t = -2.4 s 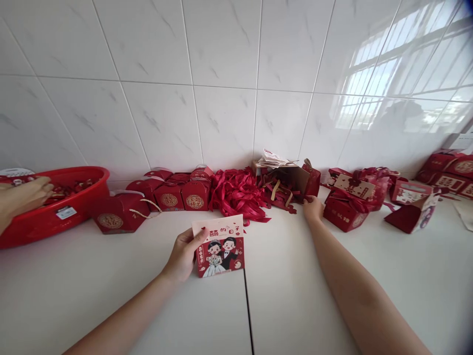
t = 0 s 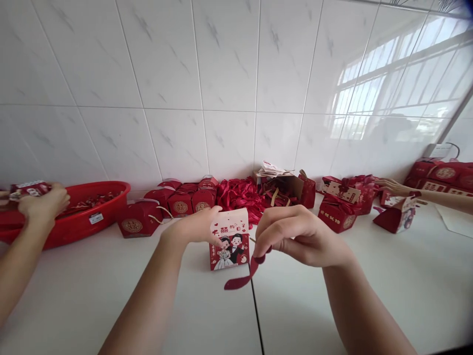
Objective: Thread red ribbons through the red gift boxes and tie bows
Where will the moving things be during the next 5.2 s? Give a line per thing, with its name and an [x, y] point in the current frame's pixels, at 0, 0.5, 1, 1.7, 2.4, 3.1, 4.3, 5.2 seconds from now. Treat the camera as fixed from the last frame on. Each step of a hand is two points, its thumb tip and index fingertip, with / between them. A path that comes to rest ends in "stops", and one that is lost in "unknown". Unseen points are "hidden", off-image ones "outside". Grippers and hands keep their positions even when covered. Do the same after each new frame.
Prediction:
bride-and-groom cartoon gift box: [229, 243] [225, 211] [241, 226] [242, 216] [256, 219] [266, 216] [251, 240] [251, 223]
short dark red handle strap: [247, 278] [242, 217] [217, 243] [248, 202] [249, 207] [236, 192] [232, 219] [247, 223]
left hand: [223, 245]/[223, 213] [224, 196]/[201, 156] [228, 194]/[216, 167] [233, 199]/[228, 204] [247, 220]/[250, 220] [216, 196]/[215, 200] [241, 217]/[247, 212] [241, 221]/[250, 208]
right hand: [268, 244]/[258, 263] [261, 200]/[256, 200] [255, 203]/[249, 203] [261, 201]/[253, 201] [272, 208]/[294, 177] [272, 199]/[289, 200] [257, 241]/[271, 233] [264, 218]/[256, 194]

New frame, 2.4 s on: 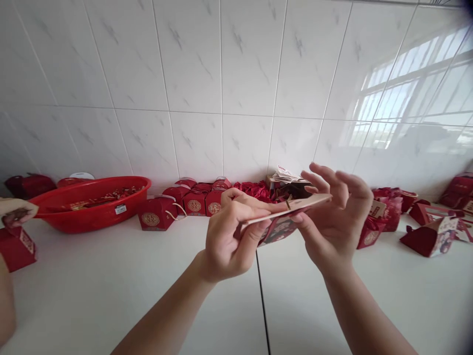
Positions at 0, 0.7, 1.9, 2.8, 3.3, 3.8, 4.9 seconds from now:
bride-and-groom cartoon gift box: [279, 222] [294, 220] [273, 244] [281, 226] [274, 219] [269, 235] [276, 250]
short dark red handle strap: [272, 209] [258, 192] [253, 220] [269, 225] [266, 217] [263, 199] [253, 200]
left hand: [269, 222]/[274, 222] [238, 195]/[237, 199] [262, 218]/[270, 214] [261, 222]/[273, 210] [261, 215]/[268, 204] [265, 214]/[269, 192] [249, 211]/[235, 183]
right hand: [296, 212]/[322, 181] [293, 203]/[313, 205] [277, 244]/[294, 238] [285, 222]/[280, 196] [283, 209]/[277, 208] [278, 212]/[277, 215] [279, 218]/[286, 225]

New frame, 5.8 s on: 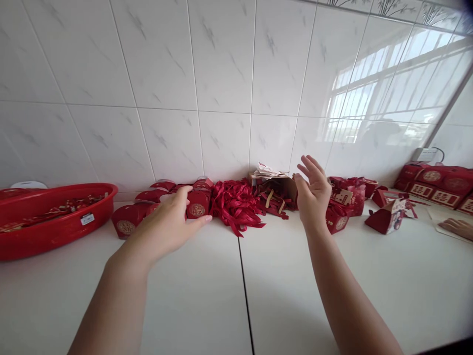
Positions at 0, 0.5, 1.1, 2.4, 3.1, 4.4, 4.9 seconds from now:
red gift box with rounded flaps and gold lettering: [158, 215] [158, 215] [180, 223] [221, 246] [220, 245] [213, 249] [215, 247]
long red satin ribbon: hidden hidden hidden [283, 242] [276, 258] [269, 263] [271, 263]
left hand: [206, 213]/[190, 190] [187, 207]/[152, 190] [191, 224]/[187, 215] [211, 242]/[231, 226] [225, 229]/[231, 222] [230, 225]/[234, 228] [230, 225]/[236, 225]
right hand: [298, 175]/[301, 157] [278, 181]/[276, 167] [250, 224]/[250, 220] [310, 170]/[308, 170] [242, 213]/[251, 221] [235, 223]/[241, 232] [235, 224]/[240, 233]

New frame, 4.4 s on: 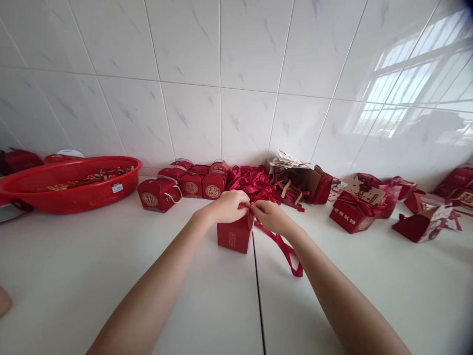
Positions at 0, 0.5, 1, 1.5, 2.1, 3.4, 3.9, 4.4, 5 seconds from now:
red gift box with rounded flaps and gold lettering: [236, 230] [236, 229] [237, 231] [238, 231] [237, 230] [250, 215] [273, 252] stops
long red satin ribbon: [285, 251] [287, 252] [287, 252] [286, 251] [279, 250] hidden [316, 261] [305, 258] [304, 257]
left hand: [247, 209]/[251, 212] [247, 208]/[252, 209] [249, 209]/[252, 211] [249, 209]/[252, 210] [248, 206]/[250, 209] [234, 203]/[239, 200] [256, 229]/[260, 219] [258, 229]/[261, 218] [259, 222]/[258, 221]

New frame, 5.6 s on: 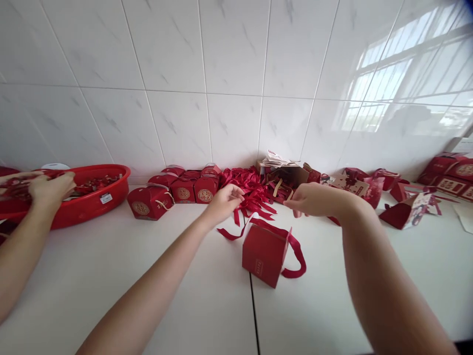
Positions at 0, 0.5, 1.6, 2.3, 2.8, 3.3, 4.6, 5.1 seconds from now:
red gift box with rounded flaps and gold lettering: [265, 252] [262, 265] [261, 283] [260, 281] [263, 283] [263, 283] [263, 283] [245, 307]
long red satin ribbon: [293, 243] [296, 263] [264, 260] [259, 260] [260, 263] [258, 260] [289, 257] [271, 277]
left hand: [243, 203]/[244, 196] [245, 237]/[248, 229] [257, 265]/[256, 236] [247, 255]/[237, 264] [240, 263]/[228, 268] [212, 270]/[207, 275] [174, 168]/[165, 190] [191, 159]/[191, 150]
right hand: [286, 208]/[303, 219] [283, 241]/[289, 253] [270, 252]/[266, 236] [275, 258]/[270, 242] [283, 266]/[282, 261] [297, 264]/[304, 270] [365, 170]/[374, 193] [321, 154]/[299, 160]

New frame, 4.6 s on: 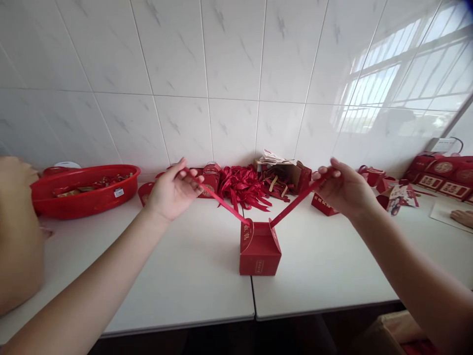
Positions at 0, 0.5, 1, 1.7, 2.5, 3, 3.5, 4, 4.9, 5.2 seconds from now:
red gift box with rounded flaps and gold lettering: [259, 249] [242, 261] [242, 266] [242, 266] [242, 266] [242, 266] [242, 266] [244, 262] [243, 268] [246, 268]
long red satin ribbon: [273, 222] [257, 224] [255, 225] [240, 188] [233, 197] [245, 193] [242, 245] [244, 248] [244, 253] [243, 253]
left hand: [187, 160]/[180, 177] [204, 151]/[203, 144] [219, 154]/[219, 157] [245, 178]/[233, 162] [230, 182]/[241, 200] [239, 194]/[244, 203] unknown
right hand: [330, 160]/[337, 177] [290, 145]/[278, 151] [269, 154]/[266, 152] [248, 175]/[247, 164] [258, 198]/[245, 201] [265, 193]/[253, 192] [324, 238]/[327, 246] [266, 238]/[256, 226] [263, 260]/[263, 240] [256, 280]/[247, 243]

